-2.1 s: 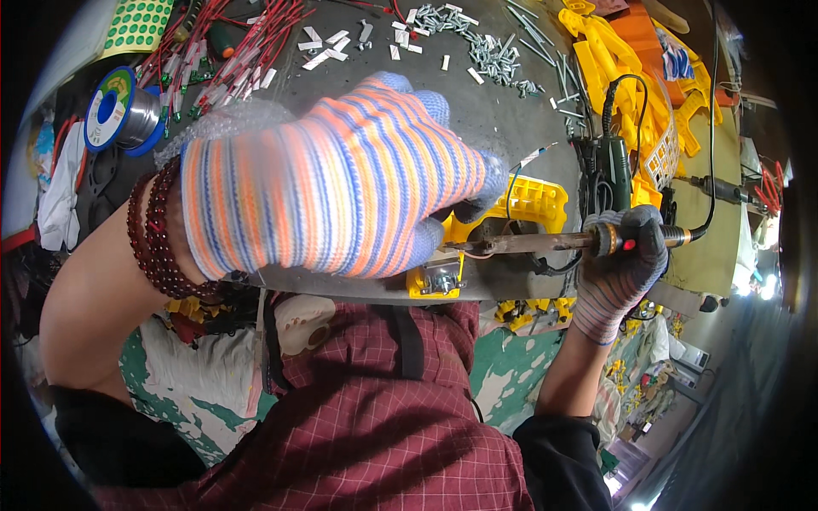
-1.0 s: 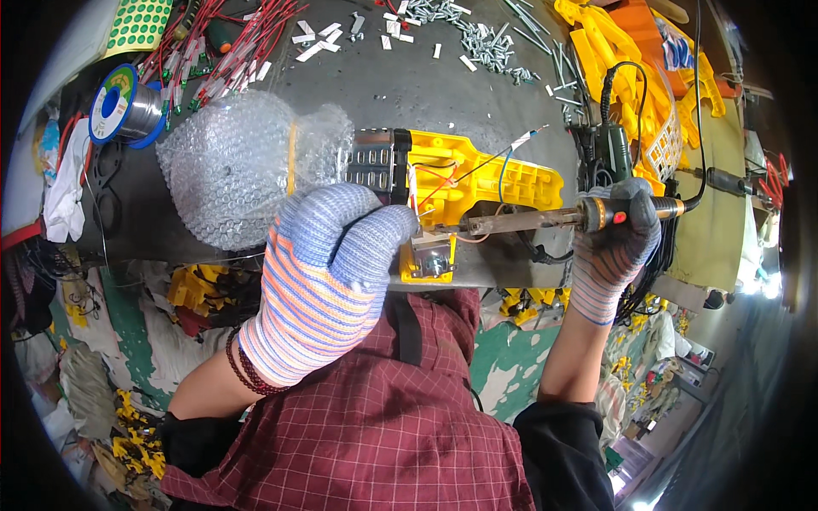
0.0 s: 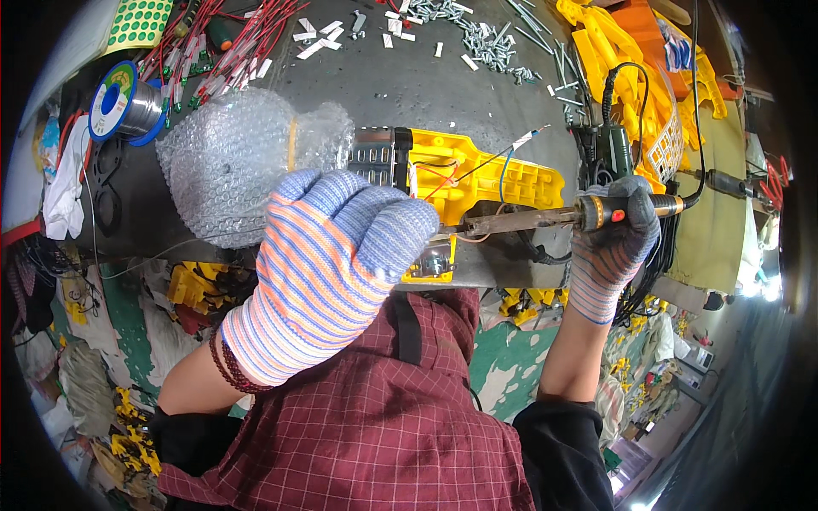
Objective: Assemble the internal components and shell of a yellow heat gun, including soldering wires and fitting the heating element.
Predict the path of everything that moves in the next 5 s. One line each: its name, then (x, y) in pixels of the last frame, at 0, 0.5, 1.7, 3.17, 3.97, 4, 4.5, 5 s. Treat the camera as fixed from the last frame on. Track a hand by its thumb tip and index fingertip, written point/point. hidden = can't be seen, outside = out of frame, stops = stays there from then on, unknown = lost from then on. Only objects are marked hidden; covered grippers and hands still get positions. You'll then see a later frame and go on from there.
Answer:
soldering iron: (585, 213) (584, 212) (583, 213) (589, 208) outside outside outside hidden
strand of solder wire: (179, 245) hidden hidden hidden (120, 190) stops
right hand: (642, 193)/(629, 189) (641, 190)/(629, 190) (636, 196)/(626, 191) (642, 191)/(631, 187) outside outside (531, 12)/outside (418, 301)/(424, 274)

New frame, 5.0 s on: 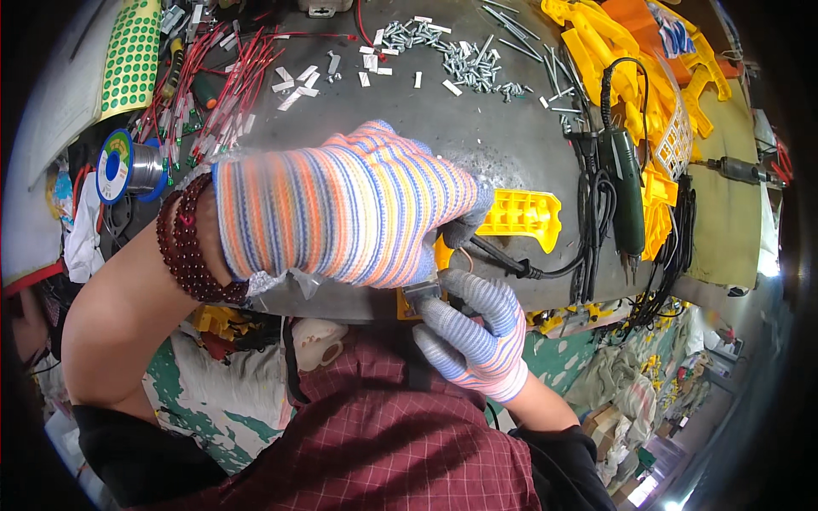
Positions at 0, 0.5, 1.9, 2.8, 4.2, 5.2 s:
yellow heat gun body with bubble-wrapped nozzle: (496, 215) (496, 215) (409, 200) (410, 194) (387, 202) (391, 204)
left hand: (412, 243)/(438, 223) (418, 238)/(447, 222) (431, 309)/(423, 292) (424, 305)/(425, 299) (402, 300)/(432, 268) (407, 290)/(437, 247)
right hand: (422, 331)/(424, 307) (425, 322)/(424, 302) (426, 224)/(441, 200) (418, 254)/(432, 233) (462, 267)/(474, 250) (463, 262)/(473, 246)

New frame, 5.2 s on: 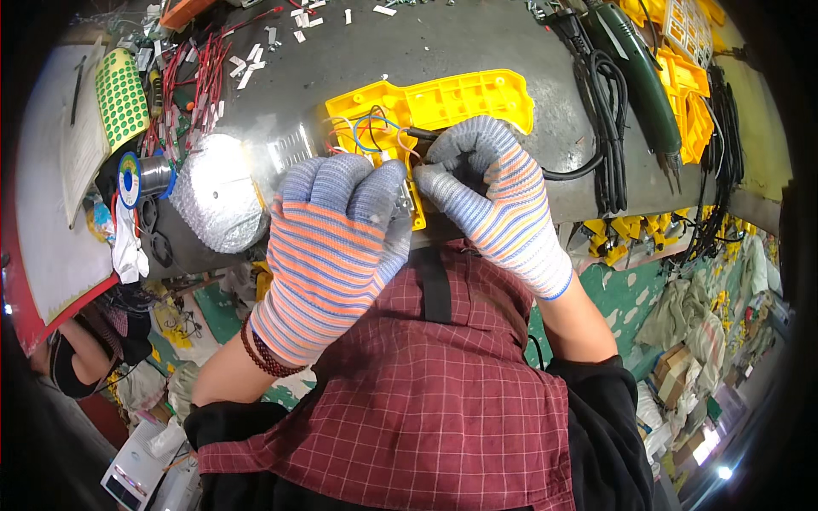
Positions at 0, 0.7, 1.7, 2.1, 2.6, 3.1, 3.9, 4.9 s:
yellow heat gun body with bubble-wrapped nozzle: (332, 138) (334, 142) (345, 144) (342, 140) (351, 136) (351, 137) (344, 138) (340, 85)
black power cord: (606, 115) (606, 115) hidden hidden outside outside outside outside
left hand: (383, 220)/(391, 166) (391, 239)/(387, 196) (415, 235)/(401, 199) (420, 234)/(403, 199) (425, 233)/(407, 198) (423, 234)/(406, 194) (325, 300)/(317, 304) (332, 151)/(383, 82)
right hand: (429, 177)/(438, 158) (435, 206)/(449, 191) unknown

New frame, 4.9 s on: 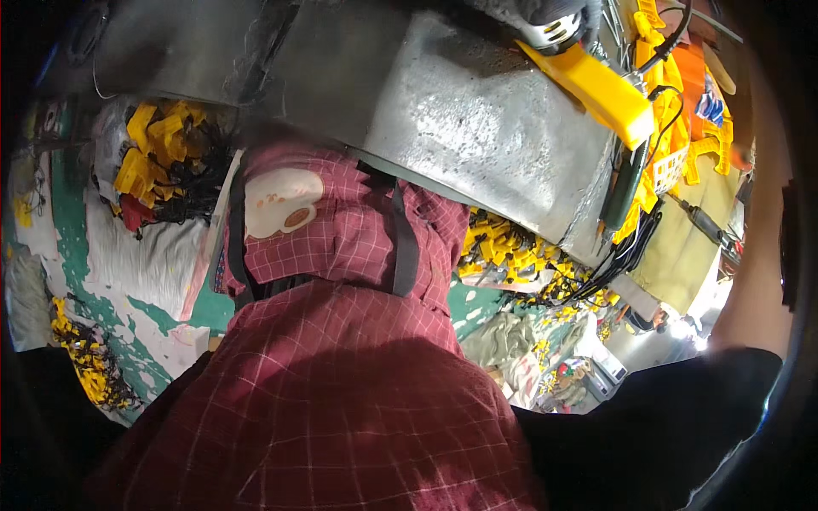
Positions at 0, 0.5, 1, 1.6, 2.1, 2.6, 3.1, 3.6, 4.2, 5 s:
yellow heat gun body with bubble-wrapped nozzle: (556, 45) (524, 90) (482, 96) (475, 110) (481, 71) (480, 62) (475, 58) (474, 61) (476, 57) (482, 49)
black power cord: (656, 22) (664, 25) (652, 36) (657, 46) (689, 226) (652, 188) (665, 179) (658, 178) (670, 183) (594, 147)
left hand: (487, 69)/(555, 66) (463, 89)/(520, 94) (466, 205)/(497, 154) (458, 216)/(489, 168) (474, 187)/(503, 141) (468, 186)/(500, 150) (456, 181)/(499, 153) (452, 179)/(505, 135) (464, 175)/(501, 125) (488, 184)/(508, 125)

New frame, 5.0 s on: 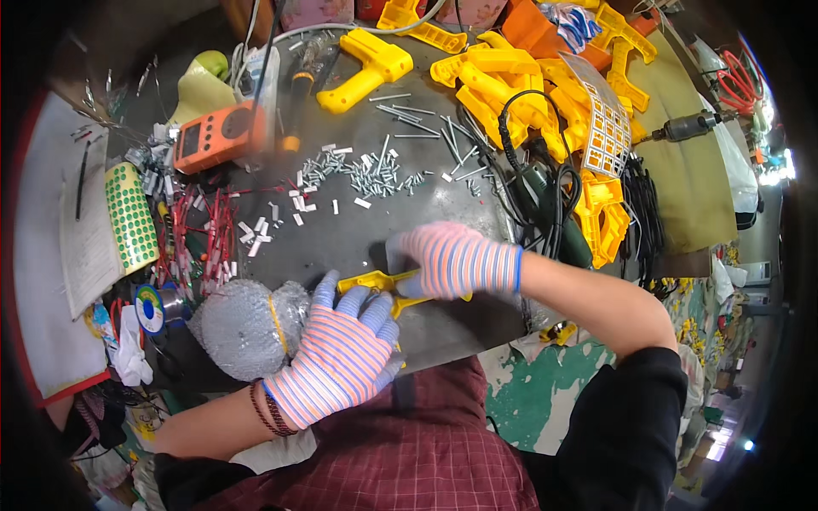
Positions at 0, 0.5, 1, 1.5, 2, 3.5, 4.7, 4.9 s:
yellow heat gun body with bubble-wrapped nozzle: (335, 296) (340, 300) (341, 291) (340, 293) (345, 294) (350, 290) (338, 313) (333, 312)
yellow heat gun shell cover: (366, 66) (378, 72) (431, 218) (562, 281) (519, 286) (386, 301) (441, 274) (387, 302)
left hand: (395, 363)/(388, 319) (399, 364)/(395, 320) (397, 361)/(392, 313) (389, 359)/(387, 315) (391, 363)/(389, 321) (378, 389)/(378, 367) (399, 370)/(402, 350) (403, 390)/(401, 358)
right hand: (400, 277)/(394, 249) (374, 61)/(396, 38) (461, 238)/(460, 196) (490, 249)/(502, 239) (458, 257)/(457, 251) (425, 304)/(406, 270) (325, 272)/(329, 257) (411, 191)/(425, 178)

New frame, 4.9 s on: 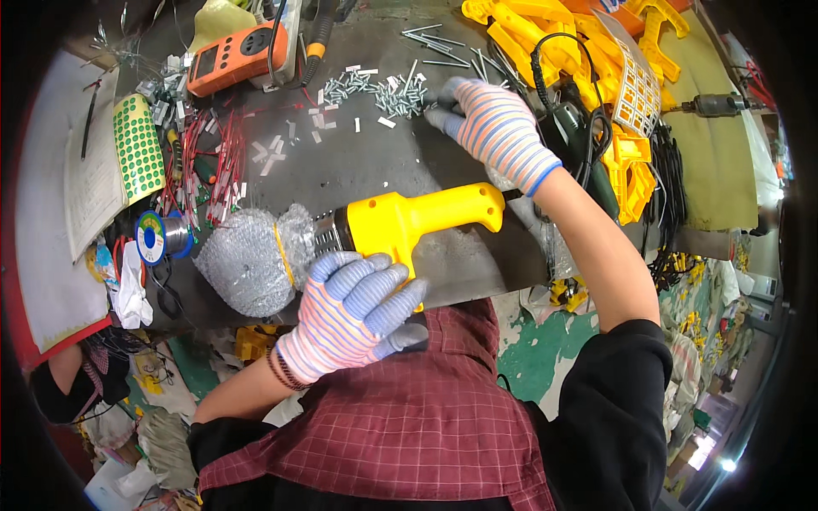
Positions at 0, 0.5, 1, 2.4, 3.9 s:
left hand: (416, 325)/(416, 286) (387, 118)/(385, 112) (371, 121)/(376, 102) (412, 314)/(392, 300) (368, 122)/(368, 107)
right hand: (433, 115)/(448, 104) (459, 126)/(454, 108) (467, 120)/(474, 110) (389, 202)/(397, 190) (436, 105)/(424, 93)

